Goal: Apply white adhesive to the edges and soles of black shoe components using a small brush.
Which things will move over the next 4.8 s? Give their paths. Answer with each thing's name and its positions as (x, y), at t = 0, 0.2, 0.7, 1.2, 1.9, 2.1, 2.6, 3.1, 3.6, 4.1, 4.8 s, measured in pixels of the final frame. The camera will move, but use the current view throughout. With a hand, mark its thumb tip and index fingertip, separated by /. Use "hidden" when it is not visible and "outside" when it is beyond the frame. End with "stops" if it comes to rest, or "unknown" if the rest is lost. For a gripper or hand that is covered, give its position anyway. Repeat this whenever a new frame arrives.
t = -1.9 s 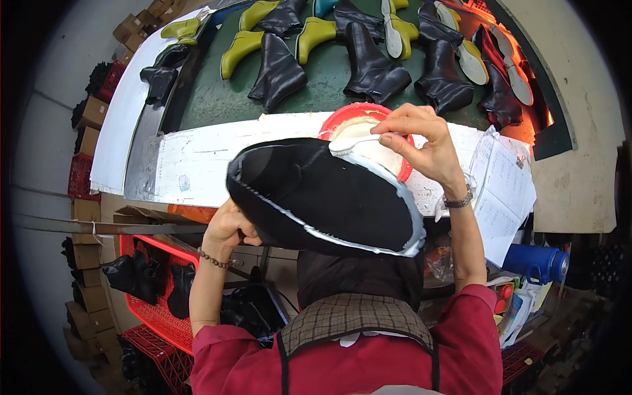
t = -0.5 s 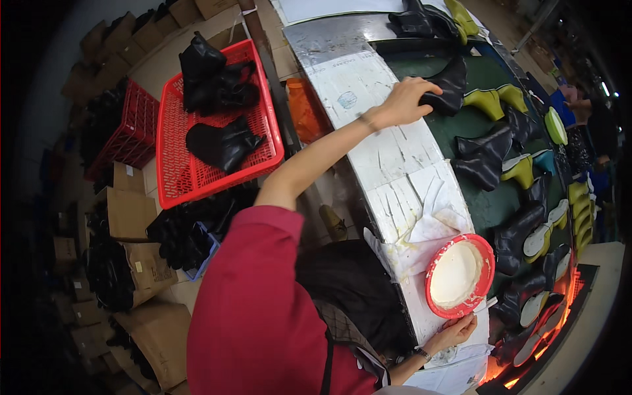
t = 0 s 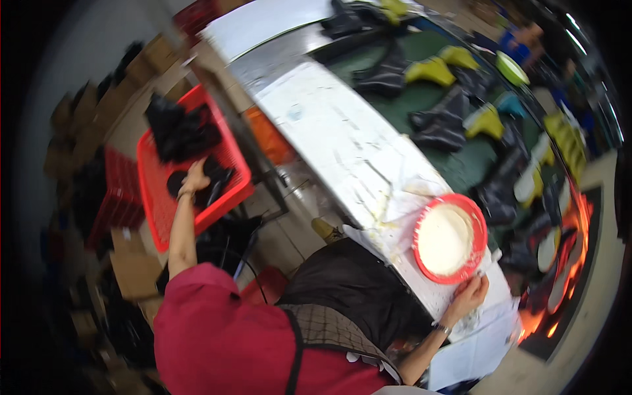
small white glue brush: (487, 267) (483, 266) (483, 263) (483, 264) (452, 241) (442, 249) (437, 260) (426, 263) (429, 262) (448, 265) (433, 238)
black boot upper: (204, 182) (207, 180) (356, 144) (362, 143) (371, 156) stops
left hand: (203, 180)/(204, 158) (197, 167)/(206, 156) (311, 132)/(328, 127) (342, 137)/(341, 122) (445, 250)/(451, 245) (440, 257)/(445, 252) (435, 277)/(441, 273) (420, 269)/(421, 267) (432, 273)/(427, 278) (425, 269)/(422, 267) (422, 258)/(427, 253)
right hand: (480, 276)/(477, 272) (476, 277)/(473, 272) (473, 277)/(465, 274) (475, 276)/(469, 274) (454, 270)/(454, 269) (460, 269)/(454, 268) (461, 267)/(454, 265) (451, 268)/(450, 258) (450, 267)/(452, 253) (462, 280)/(459, 266) (433, 274)/(456, 249)

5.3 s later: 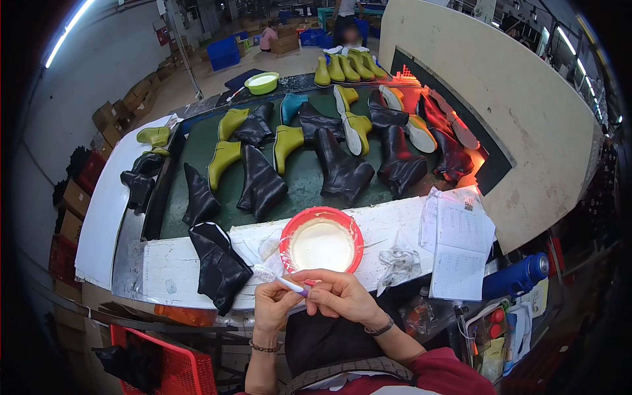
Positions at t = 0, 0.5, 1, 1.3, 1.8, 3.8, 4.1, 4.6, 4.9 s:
small white glue brush: (283, 281) (280, 279) (285, 270) (273, 280) (277, 277) (270, 291) (268, 292) (266, 310) (270, 299)
left hand: (300, 293)/(299, 287) (298, 287)/(299, 283) (278, 281)/(287, 277) (274, 285)/(270, 268) (295, 289)/(298, 283) (292, 301)/(300, 294) (289, 303)/(287, 297) (289, 316)/(287, 310) (289, 309)/(286, 304)
right hand: (311, 293)/(294, 274) (307, 291)/(294, 272) (310, 285)/(301, 280) (300, 294)/(291, 289) (303, 293)/(295, 288) (297, 301)/(295, 298) (297, 301)/(299, 304) (292, 312)/(295, 319) (293, 305)/(294, 313)

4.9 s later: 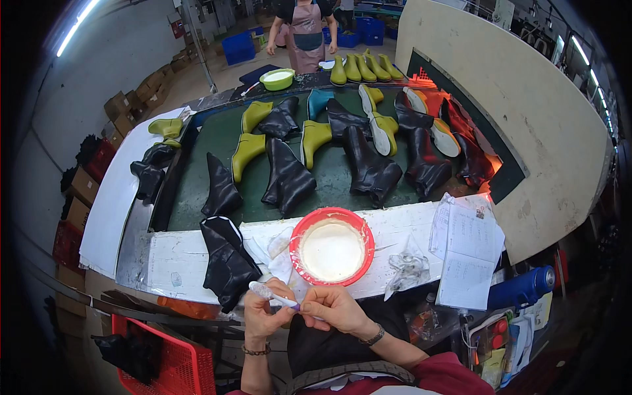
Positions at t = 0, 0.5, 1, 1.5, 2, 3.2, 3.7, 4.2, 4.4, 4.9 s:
small white glue brush: (278, 298) (347, 236) (349, 252) (359, 241) (327, 262) (370, 242) (327, 261) (329, 261) (325, 279) (350, 243)
black boot upper: (229, 264) (229, 264) (230, 260) (259, 293) (263, 288) (235, 266) (263, 257) (263, 240) (255, 230) (260, 273)
left hand: (297, 309)/(295, 304) (234, 279)/(241, 284) (242, 246)/(202, 231) (258, 273)/(253, 262) (258, 268)/(256, 259) (233, 304)/(221, 265) (256, 309)/(239, 272) (265, 286)/(229, 249) (261, 272)/(224, 243) (238, 305)/(226, 262)
right hand: (302, 306)/(303, 313) (367, 253)/(367, 245) (364, 253)/(365, 248) (377, 248)/(374, 240) (343, 264)/(340, 254) (381, 247)/(383, 242) (339, 261)/(340, 256) (344, 263)/(345, 253) (343, 280)/(342, 270) (361, 243)/(366, 240)

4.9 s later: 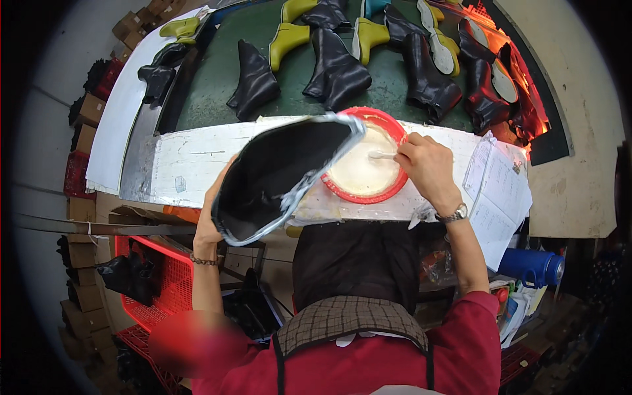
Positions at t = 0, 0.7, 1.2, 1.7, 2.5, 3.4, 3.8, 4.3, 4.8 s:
small white glue brush: (387, 156) (388, 176) (354, 171) (312, 181) (436, 136) (439, 133) (438, 132) (435, 134) (429, 132)
black boot upper: (281, 178) (291, 214) (327, 217) (360, 236) (240, 16) (269, 26) stops
black boot upper: hidden hidden hidden hidden hidden (138, 271) (145, 273) (166, 285) (226, 172)
left hand: (249, 216)/(240, 162) (239, 244)/(245, 191) (276, 241)/(296, 195) (287, 265)/(325, 232) (236, 31)/(245, 32) (231, 116)/(238, 97) (153, 268)/(141, 281) (150, 318)/(134, 301) (185, 192)/(186, 170)
right hand: (399, 159)/(405, 156) (404, 177)/(404, 166) (378, 165)/(374, 150) (338, 168)/(331, 152) (440, 147)/(435, 153) (442, 140)/(438, 146) (441, 141)/(437, 147) (439, 143)/(435, 147) (439, 143)/(436, 138)

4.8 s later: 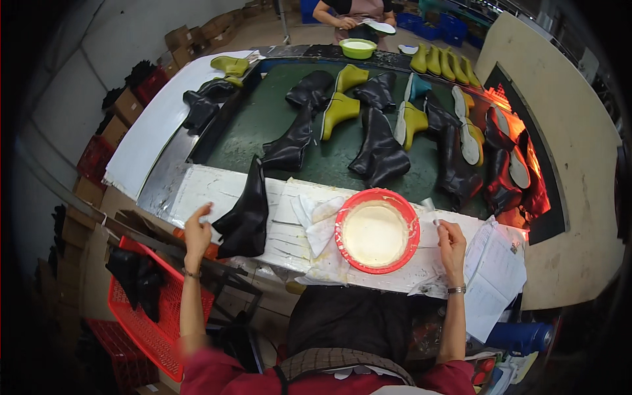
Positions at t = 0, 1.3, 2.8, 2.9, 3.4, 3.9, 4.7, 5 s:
small white glue brush: (433, 214) (383, 224) (391, 226) (371, 234) (380, 207) (357, 256) (387, 211) (387, 225)
black boot upper: (246, 217) (311, 270) (283, 207) (294, 209) (322, 213) (327, 189) (312, 225) (291, 227)
left hand: (204, 223)/(210, 204) (323, 247)/(322, 241) (256, 249)/(260, 218) (267, 249)/(268, 222) (305, 260)/(287, 229) (311, 225)/(291, 197) (281, 258)/(269, 230) (244, 252)/(247, 238)
right hand: (441, 224)/(438, 220) (399, 229)/(400, 218) (404, 237)/(405, 230) (386, 242)/(386, 233) (394, 218)/(399, 207) (377, 263)/(380, 251) (400, 223)/(402, 218) (398, 227)/(401, 226)

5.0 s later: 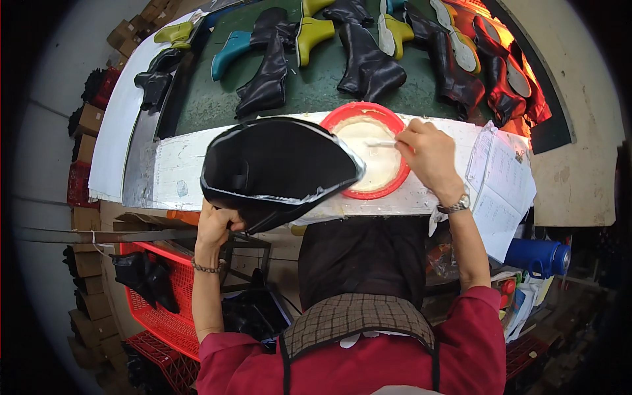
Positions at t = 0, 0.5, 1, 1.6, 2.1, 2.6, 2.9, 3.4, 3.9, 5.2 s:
small white glue brush: (386, 144) (387, 154) (363, 129) (321, 151) (430, 98) (437, 129) (445, 126) (443, 123) stops
black boot upper: (278, 170) (279, 171) (328, 191) (361, 223) (232, 133) (188, 71) (216, 54) (221, 50) stops
black boot upper: (160, 284) (160, 284) (160, 284) (160, 284) (160, 284) (160, 284) (160, 284) (160, 284) (162, 271) (189, 298)
black boot upper: (130, 272) (130, 272) (130, 272) (130, 272) (130, 272) (130, 272) (130, 272) (130, 272) (130, 272) (145, 276)
left hand: (236, 214)/(233, 198) (237, 214)/(236, 177) (266, 229)/(276, 202) (294, 242)/(313, 221) (227, 190)/(247, 164) (195, 92)/(199, 88) (219, 75)/(219, 74) (136, 262)/(126, 263) (165, 271)/(168, 271) (155, 277)/(151, 277)
right hand: (399, 144)/(402, 142) (397, 157)/(397, 146) (385, 132)/(381, 123) (347, 143)/(340, 129) (432, 114)/(426, 110) (438, 143)/(433, 142) (438, 142)/(435, 144) (445, 133)/(441, 134) (440, 131)/(436, 134) (440, 140)/(436, 138)

